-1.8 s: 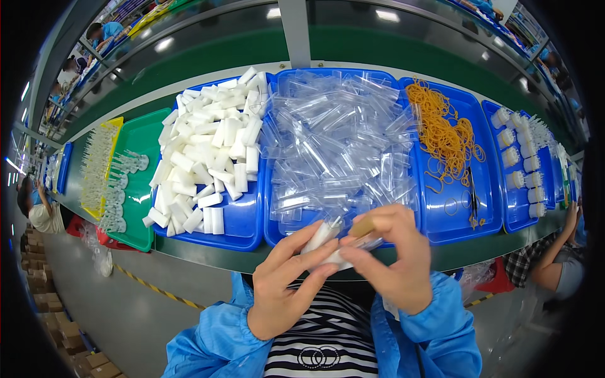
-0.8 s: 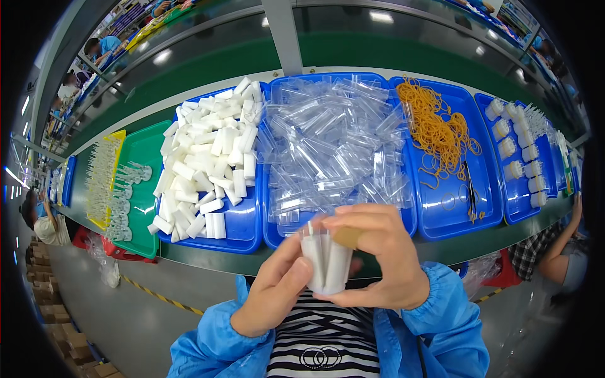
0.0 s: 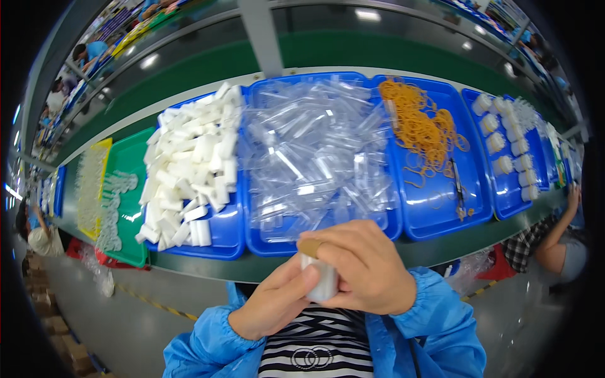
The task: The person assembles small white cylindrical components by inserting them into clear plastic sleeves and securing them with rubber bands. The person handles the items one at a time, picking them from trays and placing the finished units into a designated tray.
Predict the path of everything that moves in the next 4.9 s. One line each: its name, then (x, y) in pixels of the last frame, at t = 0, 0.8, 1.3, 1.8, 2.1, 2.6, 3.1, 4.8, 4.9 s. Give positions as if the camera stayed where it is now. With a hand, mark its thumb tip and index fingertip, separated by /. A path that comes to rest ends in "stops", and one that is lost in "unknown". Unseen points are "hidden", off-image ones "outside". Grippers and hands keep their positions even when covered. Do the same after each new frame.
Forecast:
bundle of white pieces in clear sleeves: (320, 277) (288, 278) (262, 243) (271, 277) (277, 283) (317, 280) (280, 270) hidden hidden
orange rubber band: hidden hidden hidden (443, 168) (327, 254) hidden hidden hidden hidden
left hand: (308, 266)/(334, 251) (335, 291)/(310, 273) (309, 248)/(287, 238) (299, 290)/(290, 259) (306, 291)/(290, 262) (346, 311)/(341, 294) (307, 278)/(288, 237) (319, 290)/(304, 249) (320, 293)/(307, 253)
right hand: (314, 296)/(308, 249) (421, 174)/(423, 170) (355, 228)/(358, 221) (446, 167)/(445, 159) (355, 247)/(356, 241) (308, 316)/(299, 267) (497, 250)/(448, 249) (319, 297)/(316, 273) (320, 297)/(316, 273)

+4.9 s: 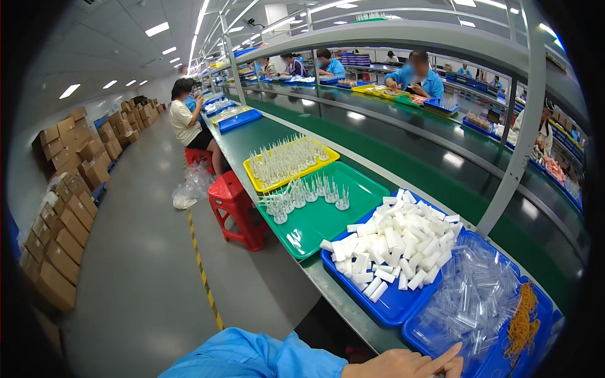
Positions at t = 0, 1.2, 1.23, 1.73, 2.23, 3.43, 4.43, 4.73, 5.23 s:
orange rubber band: hidden (419, 373) (420, 371) (425, 371) (418, 374) outside hidden hidden hidden
left hand: outside/(459, 344) outside/(426, 357) outside/(425, 356) outside/(430, 352) outside/(428, 357) outside/(433, 363) (397, 367)/(420, 351) (392, 361)/(412, 346) (382, 345)/(394, 337)
right hand: outside/(436, 364) outside/(446, 358) outside/(446, 356) outside/(443, 358) outside/(441, 360) outside/(428, 358) unknown

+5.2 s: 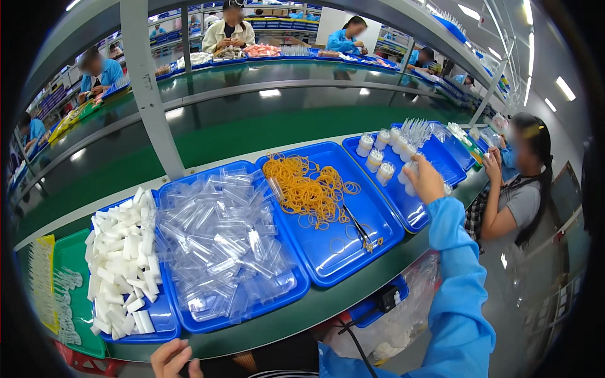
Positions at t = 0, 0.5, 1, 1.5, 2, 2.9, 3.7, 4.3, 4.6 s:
banded white bundle: (407, 173) (394, 144) hidden hidden hidden hidden hidden hidden hidden
banded white bundle: (374, 160) (374, 160) (374, 160) (384, 148) (377, 140) (374, 139) hidden hidden hidden
banded white bundle: (385, 173) (385, 173) (385, 173) (391, 162) (387, 157) (385, 161) hidden hidden hidden
left hand: (194, 359)/(187, 349) (185, 347)/(181, 341) (188, 345)/(186, 340) (190, 349)/(187, 343) (189, 343)/(186, 338) (193, 346)/(191, 342) (199, 345)/(196, 339) (209, 347)/(201, 340) (205, 353)/(203, 346)
right hand: (405, 169)/(412, 159) (396, 144)/(402, 133) (377, 159)/(391, 146) (387, 151)/(393, 140) (381, 147)/(390, 137) (378, 155)/(384, 143) (359, 152)/(356, 132) (357, 153)/(356, 138) (249, 331)/(230, 322)

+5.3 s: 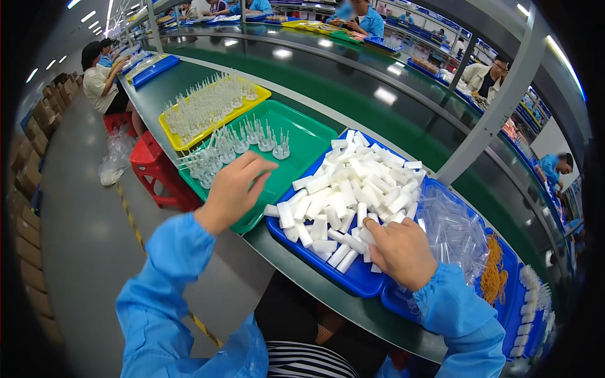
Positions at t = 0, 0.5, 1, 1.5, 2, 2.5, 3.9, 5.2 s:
clear pronged plastic holder: (281, 148) (286, 131) (345, 269) (351, 309) (316, 293) (324, 286) (365, 308) (336, 279)
white foam piece: hidden (362, 222) (391, 239) (375, 301) (329, 288) (334, 281) (377, 306) hidden
white foam piece: hidden hidden hidden (382, 270) (348, 258) (359, 253) hidden hidden
white foam piece: hidden hidden hidden hidden hidden hidden (399, 269) (345, 275)
left hand: (264, 178)/(271, 169) (283, 153)/(289, 145) (328, 278)/(333, 265) (335, 319)/(345, 312) (314, 307)/(312, 301) (318, 306)/(332, 298) (347, 329)/(369, 324) (326, 300)/(337, 294)
right hand: (371, 251)/(372, 235) (369, 250)/(367, 235) (400, 234)/(398, 227) (388, 301)/(386, 285) (363, 269)/(353, 260) (354, 268)/(358, 242) (404, 268)/(407, 261) (357, 253)/(363, 241)

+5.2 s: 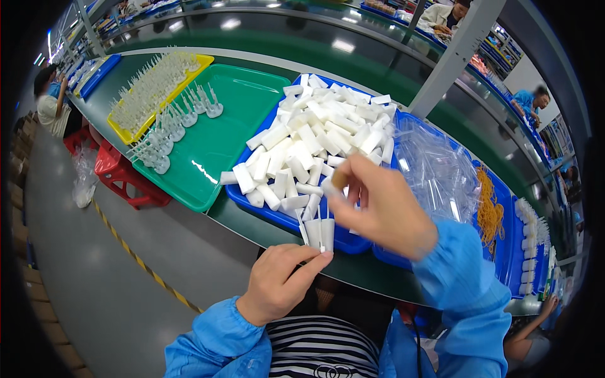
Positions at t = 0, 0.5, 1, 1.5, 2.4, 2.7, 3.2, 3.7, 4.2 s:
clear pronged plastic holder: (318, 241) (333, 242) (341, 251) (350, 263) (303, 232) (303, 219) (313, 231) (355, 267) (344, 254)
white foam piece: (327, 234) (343, 231) (353, 246) hidden hidden hidden hidden hidden hidden
white foam piece: (333, 191) (345, 263) (378, 234) (365, 244) hidden hidden hidden hidden hidden
white foam piece: hidden hidden hidden hidden hidden hidden (362, 149) (383, 227) (352, 240)
left hand: (313, 266)/(323, 258) (323, 275)/(333, 261) (329, 284)/(349, 268) (334, 292)/(355, 281) (299, 253)/(299, 248) (295, 240)/(301, 231) (305, 263)/(316, 256) (337, 295)/(362, 289) (328, 275)/(329, 270)
right hand: (334, 208)/(338, 192) (347, 274)/(346, 249) (383, 233)/(376, 212) (377, 240)/(373, 227) (336, 192)/(336, 182) (320, 179)/(321, 177) (358, 168)/(356, 146) (390, 227)/(392, 216) (360, 266)/(357, 248)

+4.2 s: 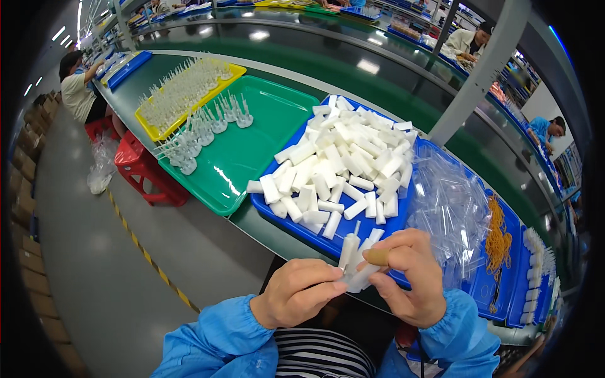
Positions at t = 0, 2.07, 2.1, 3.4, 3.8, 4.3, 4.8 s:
clear pronged plastic holder: (357, 266) (393, 308) (394, 309) (390, 298) (390, 315) (386, 310) (377, 296)
left hand: (340, 286)/(342, 280) (373, 312)/(383, 294) (375, 311)/(384, 297) (381, 305)/(388, 288) (384, 320)/(394, 301) (384, 321)/(391, 300) (371, 312)/(381, 291)
right hand: (371, 279)/(371, 261) (393, 329)/(403, 307) (393, 331)/(404, 309) (418, 297)/(413, 281) (405, 313)/(396, 303) (404, 317)/(403, 308) (432, 280)/(435, 268)

